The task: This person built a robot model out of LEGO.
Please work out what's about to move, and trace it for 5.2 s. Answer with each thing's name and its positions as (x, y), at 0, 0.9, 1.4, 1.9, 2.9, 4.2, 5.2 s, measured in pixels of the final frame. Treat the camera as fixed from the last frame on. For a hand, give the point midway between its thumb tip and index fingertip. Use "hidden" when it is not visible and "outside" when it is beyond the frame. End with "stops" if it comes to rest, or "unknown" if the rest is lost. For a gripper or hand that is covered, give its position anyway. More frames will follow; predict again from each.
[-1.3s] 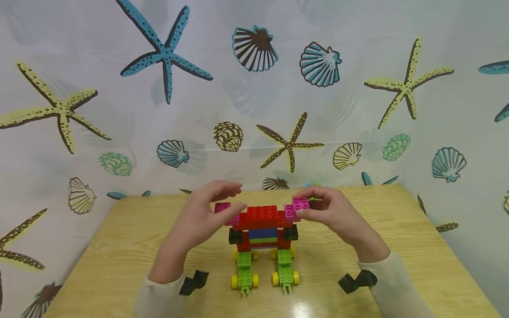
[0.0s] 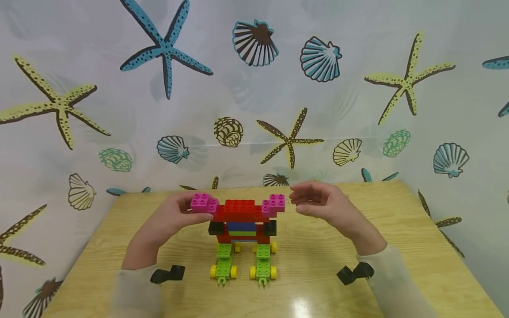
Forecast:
multicolored LEGO robot body with yellow wheels: (242, 229) (173, 220) (170, 218) (174, 219) (220, 218) (279, 216) (279, 217)
small red LEGO brick: hidden (240, 216) (240, 216) (244, 216) (276, 184) (280, 186) (280, 187)
left hand: (204, 202) (139, 198) (137, 198) (141, 198) (184, 194) (242, 195) (242, 195)
right hand: (275, 196) (231, 206) (229, 208) (232, 209) (260, 180) (264, 183) (263, 184)

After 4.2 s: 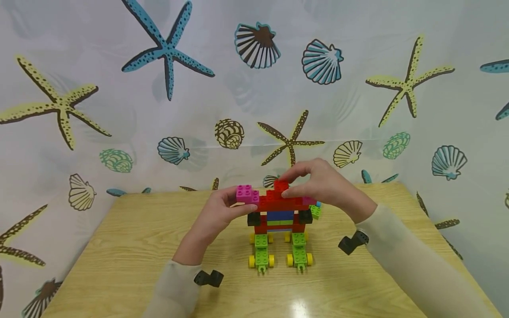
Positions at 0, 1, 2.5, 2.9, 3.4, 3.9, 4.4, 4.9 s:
right hand: (265, 184) (264, 185) (267, 186) (267, 187) (267, 188) (267, 188) (280, 177) (298, 177)

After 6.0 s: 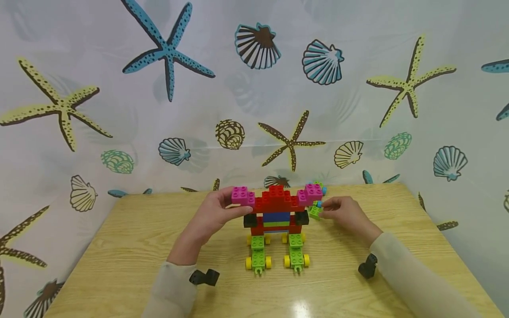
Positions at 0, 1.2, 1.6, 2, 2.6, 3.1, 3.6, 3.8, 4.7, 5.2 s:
multicolored LEGO robot body with yellow wheels: (276, 219) (247, 212) stops
small red LEGO brick: (276, 190) (242, 187) stops
small lime green LEGO brick: (315, 212) (318, 212) (322, 202) (320, 191) (293, 167) (255, 169) (244, 177) stops
left hand: (237, 197) (212, 191) stops
right hand: (300, 205) (302, 206) (305, 198) (303, 189) (279, 167) (246, 169) (236, 175) (235, 176) (231, 175) (229, 177)

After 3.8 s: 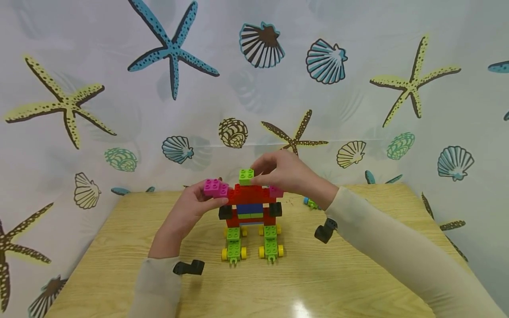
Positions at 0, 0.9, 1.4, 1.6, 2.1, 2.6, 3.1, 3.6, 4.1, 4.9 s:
green LEGO car base with blue wheels: (311, 202) (311, 202) (311, 202) (311, 202) (311, 202) (311, 202) (311, 202) (316, 191) (313, 193) (302, 202)
right hand: (239, 175) (234, 174) (233, 176) (233, 176) (233, 176) (258, 162) (292, 168) (303, 182) (301, 186) (290, 194)

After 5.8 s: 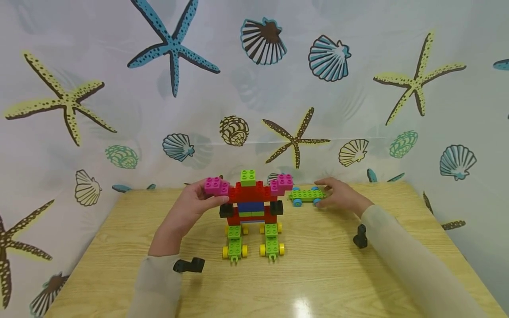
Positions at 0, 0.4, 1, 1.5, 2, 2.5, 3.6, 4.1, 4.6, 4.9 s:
green LEGO car base with blue wheels: (307, 195) (306, 195) (310, 190) (307, 174) (291, 158) (259, 152) (245, 169) stops
left hand: (217, 188) (217, 187) (217, 187) (217, 188) (217, 186) (217, 183) (219, 169) (219, 173) (219, 175) (217, 177)
right hand: (296, 189) (295, 191) (299, 187) (297, 174) (285, 159) (259, 157) (248, 168) (246, 170) (246, 170) (250, 170)

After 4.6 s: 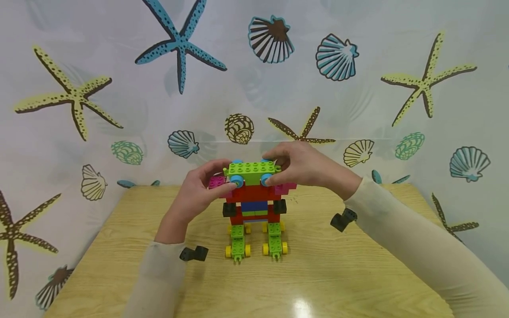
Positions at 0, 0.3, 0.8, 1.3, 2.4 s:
left hand: (223, 173) (221, 175) (218, 184) (220, 186) unknown
right hand: (250, 169) (255, 168) (263, 185) (264, 186) unknown

